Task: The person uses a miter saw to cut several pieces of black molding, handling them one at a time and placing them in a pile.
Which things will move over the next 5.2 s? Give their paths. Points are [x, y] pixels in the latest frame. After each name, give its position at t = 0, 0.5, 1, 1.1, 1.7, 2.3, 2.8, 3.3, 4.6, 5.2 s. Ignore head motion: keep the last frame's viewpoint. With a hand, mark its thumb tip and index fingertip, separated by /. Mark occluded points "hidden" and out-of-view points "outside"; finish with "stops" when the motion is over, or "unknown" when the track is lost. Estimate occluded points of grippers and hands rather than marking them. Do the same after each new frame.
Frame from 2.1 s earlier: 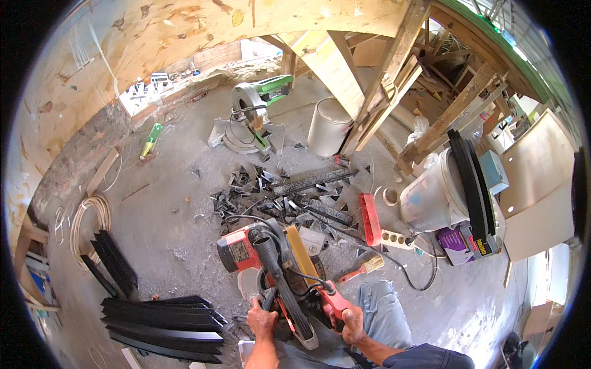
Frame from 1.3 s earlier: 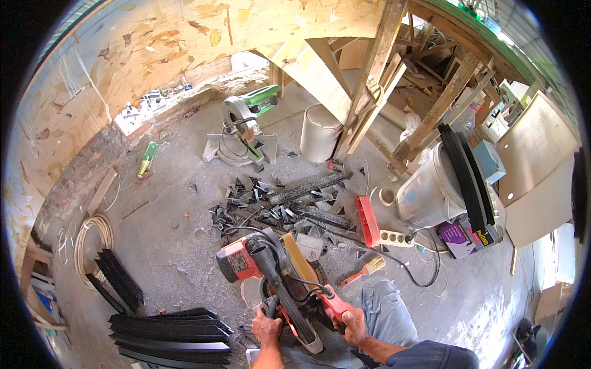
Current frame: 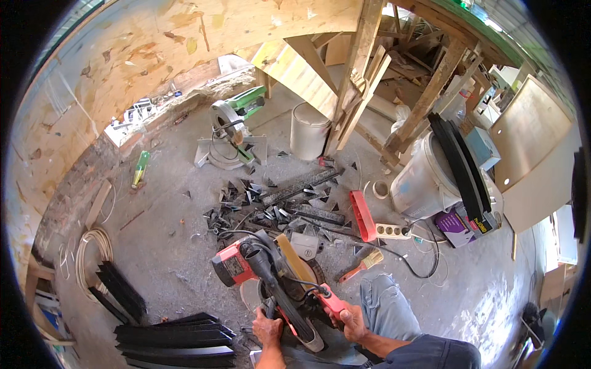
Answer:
red and black miter saw: [277, 280] [276, 280] [277, 283] [276, 284] [283, 289] [286, 295] [289, 293] [281, 286] [275, 280] [275, 280]
black molding strip: [269, 312] [267, 313] [267, 313] [265, 313] [266, 342] [260, 339] [258, 347] [238, 350] outside outside
left hand: [276, 321]/[263, 313] [275, 320]/[262, 312] [273, 321]/[260, 312] [272, 321]/[259, 312] [267, 312]/[254, 308] [262, 324]/[236, 331] [259, 347]/[248, 350] [238, 354]/[233, 356] outside outside
right hand: [344, 312]/[330, 315] [344, 314]/[329, 315] [341, 315]/[330, 319] [339, 316]/[329, 319] [325, 321]/[325, 307] [319, 314]/[323, 300] [317, 304]/[319, 295] [300, 251]/[303, 253] [291, 277]/[283, 270] [342, 235]/[339, 229]

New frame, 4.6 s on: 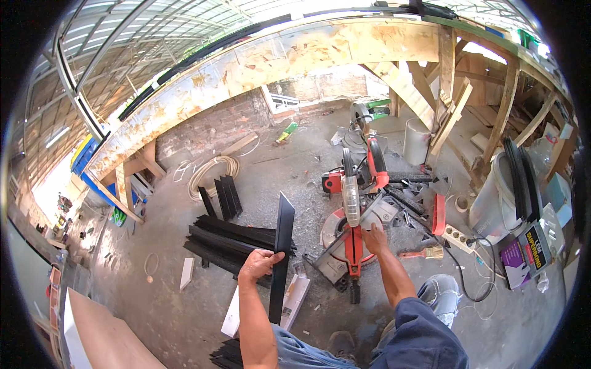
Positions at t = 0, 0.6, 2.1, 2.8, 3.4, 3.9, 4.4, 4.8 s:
black molding strip: [281, 258] [279, 256] [283, 262] [219, 254] [221, 255] [216, 295] [221, 289] [219, 290]
left hand: [281, 256]/[274, 266] [294, 257]/[288, 257] [303, 253]/[288, 252] [223, 228]/[227, 241] [246, 240]/[238, 242] [219, 292]/[217, 295] [216, 294]/[211, 294] [220, 291]/[214, 295]
right hand: [362, 239]/[360, 232] [408, 192]/[409, 191] [296, 171]/[302, 175] [307, 295]/[307, 283] [319, 222]/[317, 203] [362, 155]/[369, 147] [365, 157]/[359, 153] [366, 162]/[356, 155]

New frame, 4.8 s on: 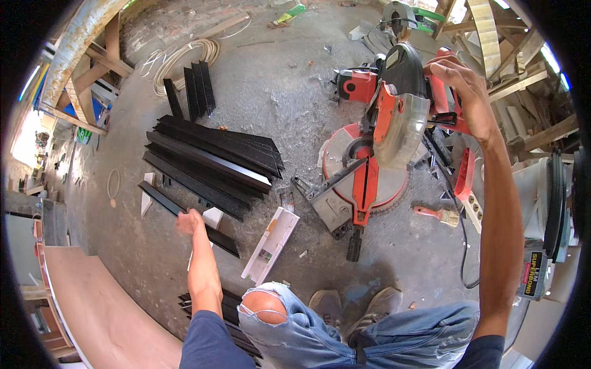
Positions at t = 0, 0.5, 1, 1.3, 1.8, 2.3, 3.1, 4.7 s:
black molding strip: hidden [194, 185] [164, 185] [124, 187] [118, 192] [157, 205] [299, 231] [313, 220]
left hand: [193, 210]/[186, 214] [200, 185]/[198, 192] [172, 187]/[172, 189] [134, 187]/[139, 187] [138, 190]/[149, 187] [171, 232]/[190, 230] [296, 236]/[290, 234] [355, 191]/[361, 165]
right hand: [443, 83]/[430, 66] [425, 70]/[417, 71] [434, 64]/[423, 66] [441, 62]/[433, 77] [436, 62]/[430, 74] [439, 57]/[425, 52] [439, 50]/[427, 56] [441, 53]/[425, 61]

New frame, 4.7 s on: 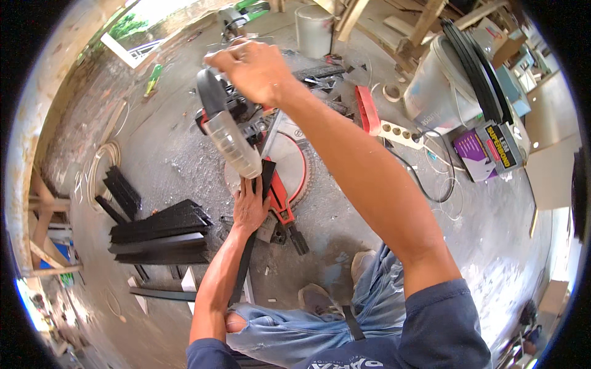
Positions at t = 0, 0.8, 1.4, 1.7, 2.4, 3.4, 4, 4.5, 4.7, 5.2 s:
red and black miter saw: [242, 143] [238, 151] [239, 152] [239, 152] [239, 156] [229, 120] [274, 164] [292, 178] [295, 187] [296, 194]
black molding strip: [249, 244] [243, 246] [243, 245] [243, 246] [242, 247] [248, 248] [239, 256] [240, 253] [239, 249] [237, 247]
left hand: [268, 199]/[257, 176] [258, 212]/[251, 185] [257, 214]/[252, 184] [257, 213]/[253, 184] [247, 212]/[248, 196] [250, 214]/[245, 200] [259, 212]/[247, 197] [262, 218]/[249, 198] [262, 225]/[250, 200] [260, 219]/[248, 201]
right hand: [214, 60]/[221, 71] [207, 63]/[223, 86] [208, 62]/[228, 88] [208, 60]/[226, 85] [210, 65]/[225, 85] [233, 63]/[246, 48] [301, 167]/[311, 143] [327, 206]/[337, 183] [329, 218]/[338, 194] [329, 227]/[337, 205]

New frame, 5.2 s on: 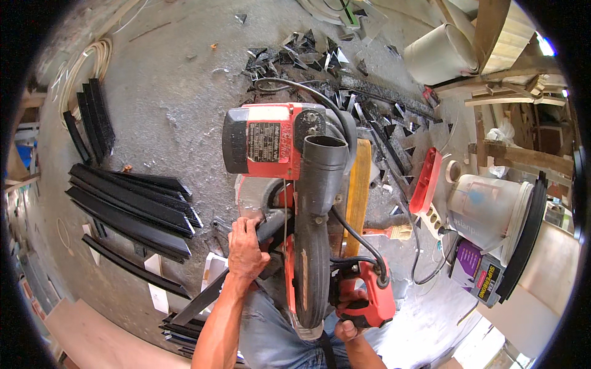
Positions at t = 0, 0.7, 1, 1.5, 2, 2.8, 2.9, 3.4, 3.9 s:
red and black miter saw: [309, 221] [307, 221] [307, 223] [360, 265] [365, 263] [306, 231] [308, 231] [310, 226] [314, 223]
left hand: [263, 247]/[258, 221] [269, 241]/[255, 223] [264, 239]/[253, 221] [269, 233]/[261, 212] [274, 224]/[267, 205] [274, 237]/[256, 214] stops
right hand: [341, 317]/[356, 291] [340, 315]/[355, 295] [351, 313]/[371, 291] [441, 206]/[394, 191] [427, 210]/[400, 202] [437, 284]/[388, 273] [432, 291]/[386, 273] [424, 297]/[388, 274] [424, 300]/[386, 279]

